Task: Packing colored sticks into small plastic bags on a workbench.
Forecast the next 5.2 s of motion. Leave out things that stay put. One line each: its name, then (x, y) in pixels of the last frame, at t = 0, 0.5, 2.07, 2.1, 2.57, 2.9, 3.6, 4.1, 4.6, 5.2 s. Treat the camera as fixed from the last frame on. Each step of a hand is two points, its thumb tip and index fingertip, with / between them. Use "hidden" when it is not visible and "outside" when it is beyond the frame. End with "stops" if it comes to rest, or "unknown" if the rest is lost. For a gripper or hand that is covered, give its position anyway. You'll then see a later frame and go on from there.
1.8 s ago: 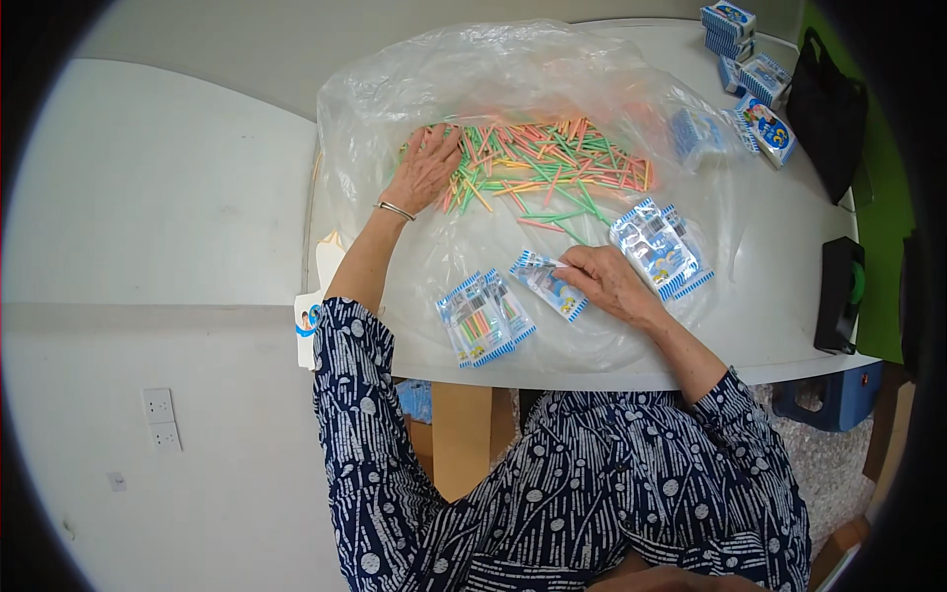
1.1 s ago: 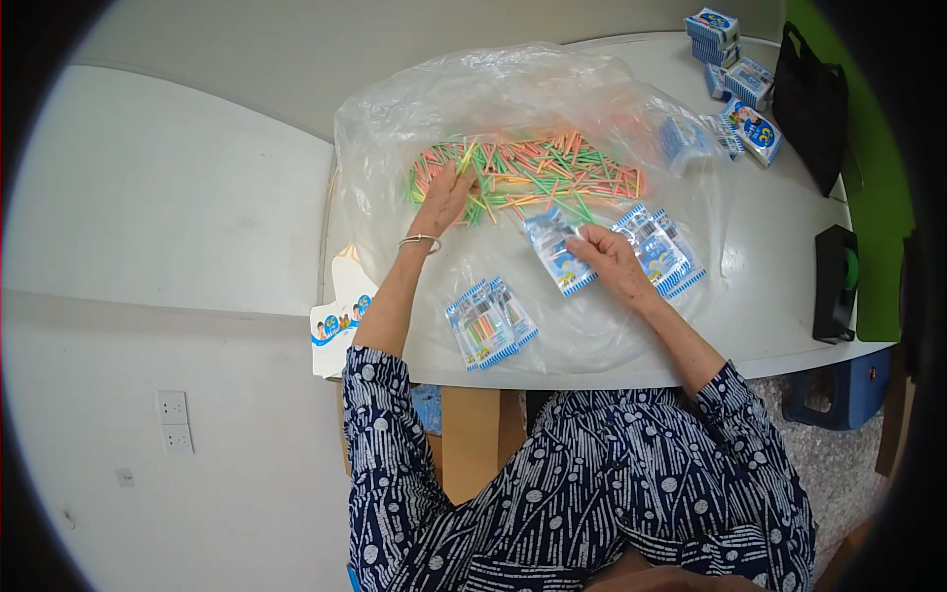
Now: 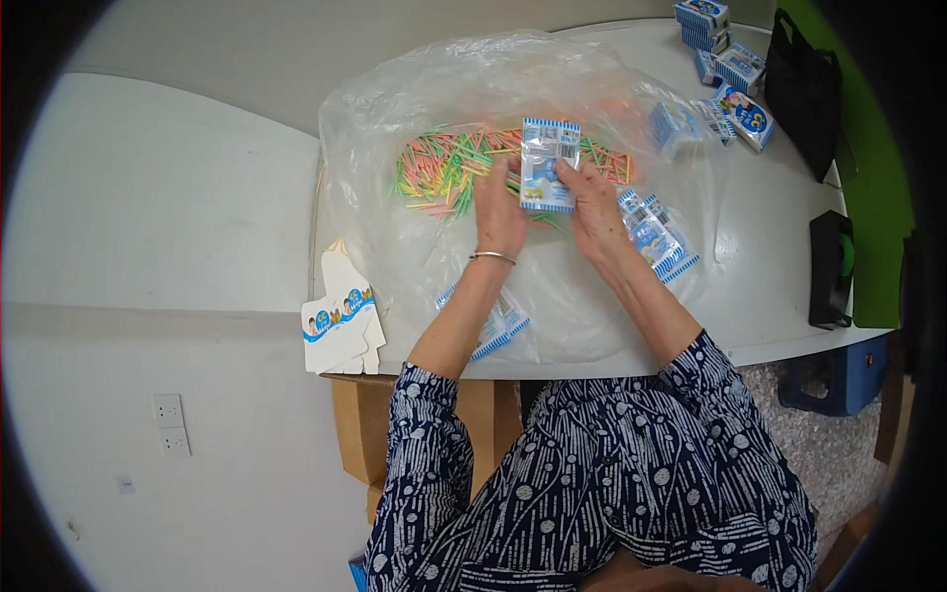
small blue-striped plastic bag: (549, 164) (558, 196) (553, 209) (558, 213) (588, 180) (583, 187) (564, 221) (562, 214) (556, 218) (545, 242)
bunch of colored sticks: (515, 179) (507, 179) (557, 216) (561, 221) (588, 186) (582, 195) (565, 227) (564, 222) (555, 229) (546, 249)
left hand: (504, 155)/(525, 160) (496, 156)/(512, 163) (546, 196)/(545, 166) (549, 194)/(549, 165) (534, 220)/(538, 209) (529, 213)/(535, 198) (521, 156)/(510, 132) (557, 203)/(547, 171) (551, 217)/(543, 167) (557, 228)/(549, 203)
right hand: (564, 162)/(555, 159) (568, 193)/(560, 194) (570, 214)/(559, 211) (570, 219)/(560, 216) (595, 192)/(587, 197) (592, 196)/(586, 206) (576, 228)/(570, 236) (572, 220)/(562, 225) (565, 228)/(562, 233) (579, 232)/(594, 235)

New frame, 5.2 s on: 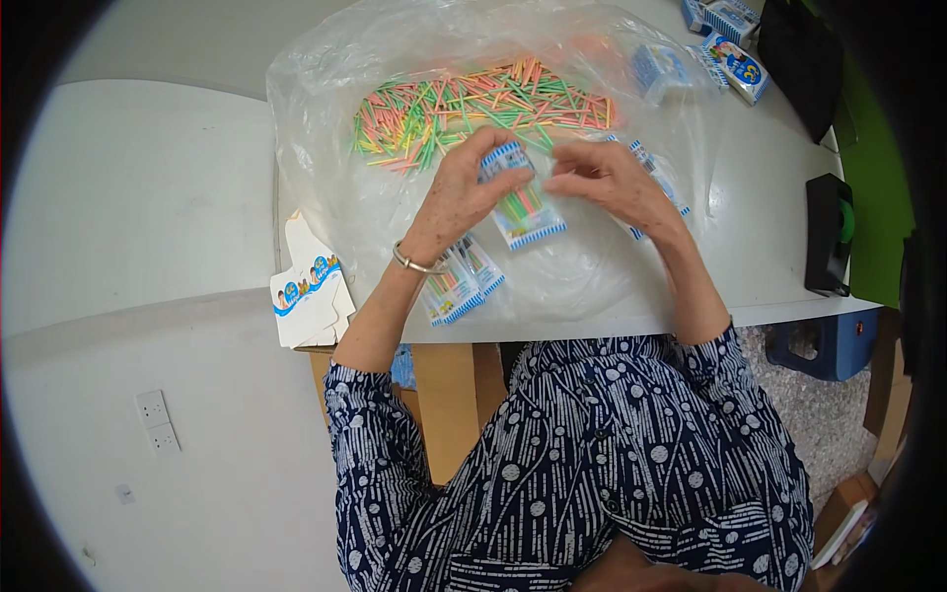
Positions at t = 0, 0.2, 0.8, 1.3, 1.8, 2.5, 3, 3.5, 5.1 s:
small blue-striped plastic bag: (518, 197) (518, 243) stops
small blue-striped plastic bag: (620, 196) (620, 196) (605, 174) (555, 194) (517, 251) (518, 253) (541, 186) (533, 94) (546, 153)
bunch of colored sticks: (519, 204) (517, 251) stops
bunch of colored sticks: hidden hidden hidden hidden hidden hidden (407, 117) (503, 122) (463, 101)
left hand: (531, 180)/(520, 152) (517, 221)/(508, 192) (590, 158)/(579, 136) (537, 170)/(537, 162) (374, 131)/(376, 110) (376, 117)/(381, 101) (410, 110)/(416, 110) (495, 104)/(501, 103) (447, 70)/(471, 76)
right hand: (556, 183)/(573, 186) (620, 176)/(636, 160) (626, 173)/(635, 162) (563, 180)/(575, 185) (524, 233)/(540, 233) (522, 245)/(529, 240) (540, 181)/(544, 200) (531, 98)/(518, 96) (547, 149)/(544, 161)

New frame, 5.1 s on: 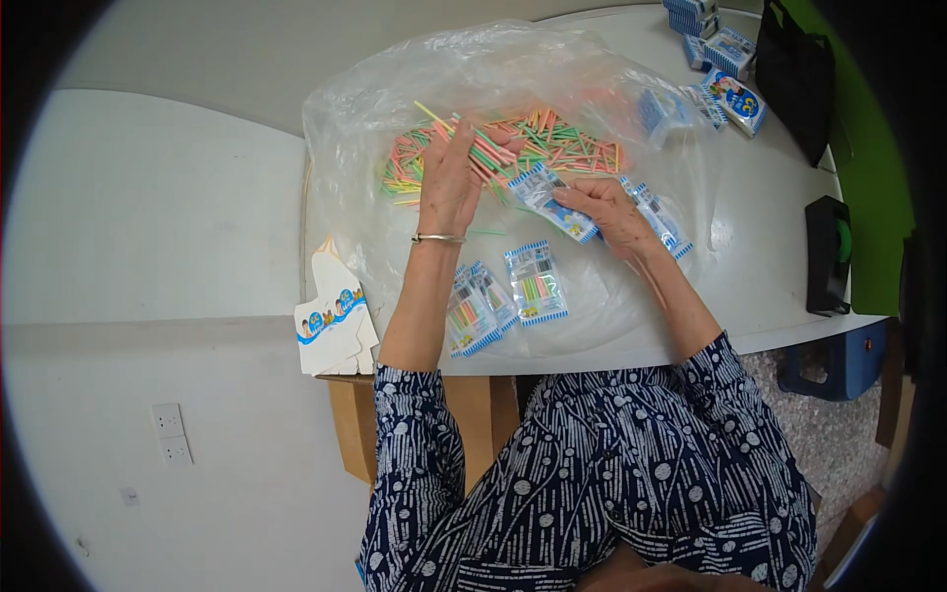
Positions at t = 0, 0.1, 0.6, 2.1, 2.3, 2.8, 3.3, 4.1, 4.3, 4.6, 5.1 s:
small blue-striped plastic bag: (555, 203) (555, 208) (553, 216) (555, 235) (556, 239) (551, 231) (535, 179) (539, 194) (544, 206) (549, 216) (597, 179)
bunch of colored sticks: (481, 149) (483, 158) (481, 161) (481, 209) (490, 207) (511, 197) (532, 183) (543, 202) (550, 215) (552, 226) (599, 188)
left hand: (466, 120)/(488, 126) (473, 127)/(494, 136) (469, 135)/(492, 143) (476, 193)/(490, 190) (485, 191)/(498, 192) (509, 182)/(529, 180) (483, 133)/(493, 121) (539, 180)/(536, 154) (550, 186)/(548, 165) (552, 194)/(551, 180) (496, 236)/(504, 226)
right hand: (557, 195)/(555, 206) (558, 200)/(556, 213) (557, 207)/(551, 220) (555, 223)/(555, 240) (555, 225)/(556, 242) (551, 217)/(552, 233) (545, 167)/(531, 166) (548, 206)/(546, 213) (552, 220)/(548, 222) (556, 231)/(556, 237) (601, 189)/(590, 190)

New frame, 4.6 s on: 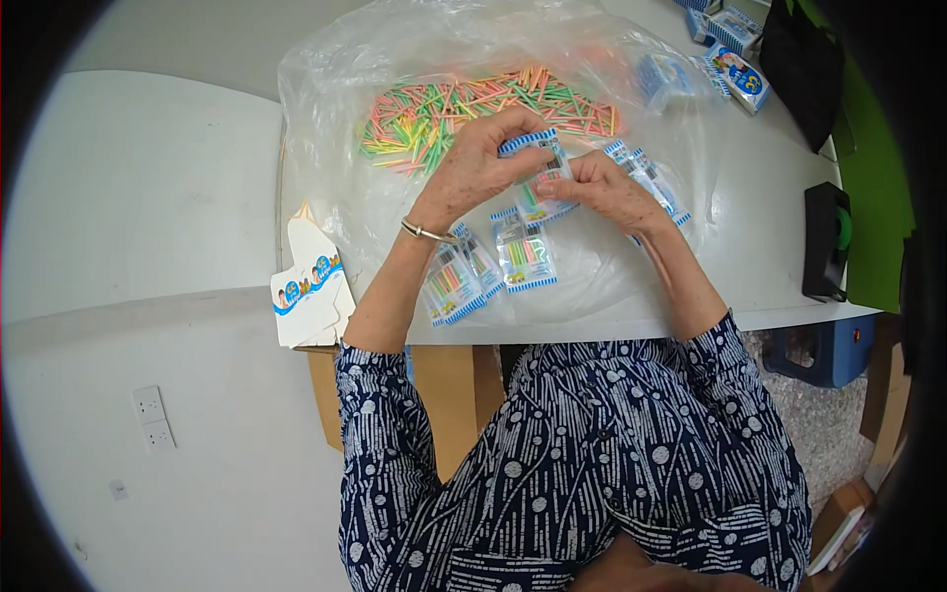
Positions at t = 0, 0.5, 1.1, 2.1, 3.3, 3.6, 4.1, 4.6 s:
small blue-striped plastic bag: (539, 176) (593, 139) (577, 160) (553, 200) (518, 249) stops
small blue-striped plastic bag: (639, 188) (639, 188) (639, 188) (639, 188) (582, 179) (567, 196) (553, 190) (554, 209)
bunch of colored sticks: (542, 186) (594, 150) (580, 169) (557, 208) (518, 258) stops
left hand: (544, 153)/(543, 138) (479, 197)/(488, 186) (510, 164)/(522, 144) (544, 176)/(545, 170) (572, 169)/(569, 160) (547, 176)/(546, 168) (472, 137)/(424, 125) (437, 153)/(407, 140)
right hand: (546, 192)/(544, 199) (596, 150)/(583, 152) (582, 165)/(569, 181) (562, 212)/(559, 220) (594, 181)/(599, 160) (573, 188)/(580, 192) (569, 186)/(595, 198) (563, 203)/(582, 207)

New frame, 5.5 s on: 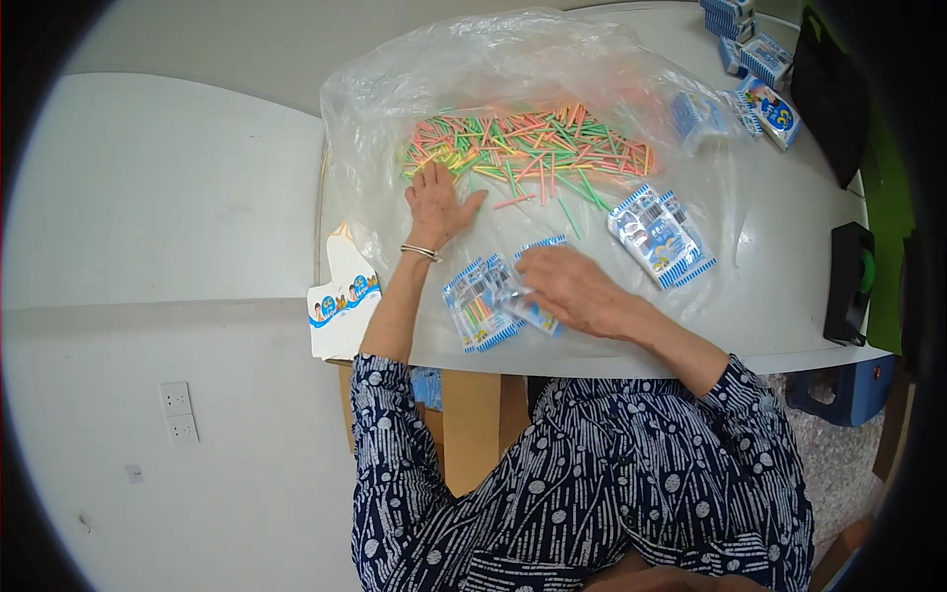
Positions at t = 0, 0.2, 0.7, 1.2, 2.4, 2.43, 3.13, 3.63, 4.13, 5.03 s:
small blue-striped plastic bag: (531, 302) (529, 312) (529, 313) hidden (566, 138) (566, 138) (568, 137) (556, 197) (569, 217) (559, 205)
bunch of colored sticks: hidden hidden hidden hidden (525, 157) (527, 159) (507, 147) (463, 137) (510, 168) (564, 212)
left hand: (476, 192)/(444, 164) (468, 186)/(434, 158) (433, 177)/(425, 147) (424, 160)/(425, 139) (522, 134)/(531, 135) (526, 136)/(534, 137) (505, 132)/(522, 133) (456, 112)/(486, 113) (520, 147)/(552, 148) (554, 193)/(546, 154)
right hand: (537, 292)/(534, 279) (532, 305)/(526, 294) (531, 309)/(528, 298) unknown

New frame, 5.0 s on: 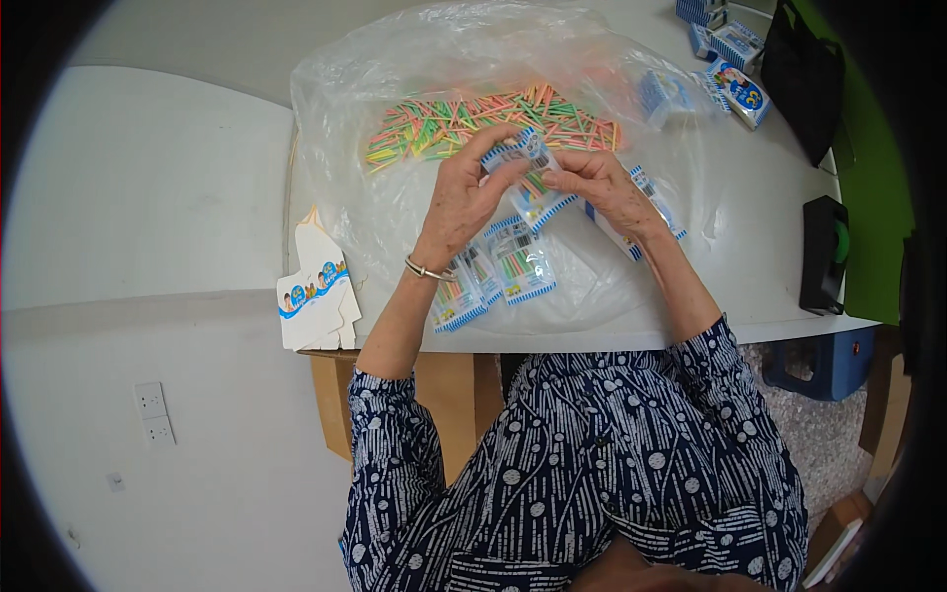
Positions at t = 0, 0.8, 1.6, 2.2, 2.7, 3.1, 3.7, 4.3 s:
small blue-striped plastic bag: (530, 179) (573, 145) (546, 184) (547, 204) (526, 254) (522, 262) stops
small blue-striped plastic bag: (632, 215) (632, 215) (632, 215) (632, 215) (632, 215) (617, 193) (575, 220) (545, 238)
bunch of colored sticks: (536, 185) (573, 155) (549, 190) (551, 212) (523, 260) stops
left hand: (525, 168)/(517, 131) (492, 162)/(492, 147) (478, 105)/(467, 85) (536, 186)/(538, 176) (524, 232)/(516, 205) (574, 196)/(563, 169) (552, 207)/(553, 203) (421, 135)/(412, 128)
right hand: (548, 174)/(538, 183) (576, 157)/(564, 163) (553, 191)/(548, 203) (550, 216)/(546, 223) (632, 208)/(644, 195) (635, 194)/(639, 179) (581, 215)/(582, 213) (547, 232)/(552, 228)

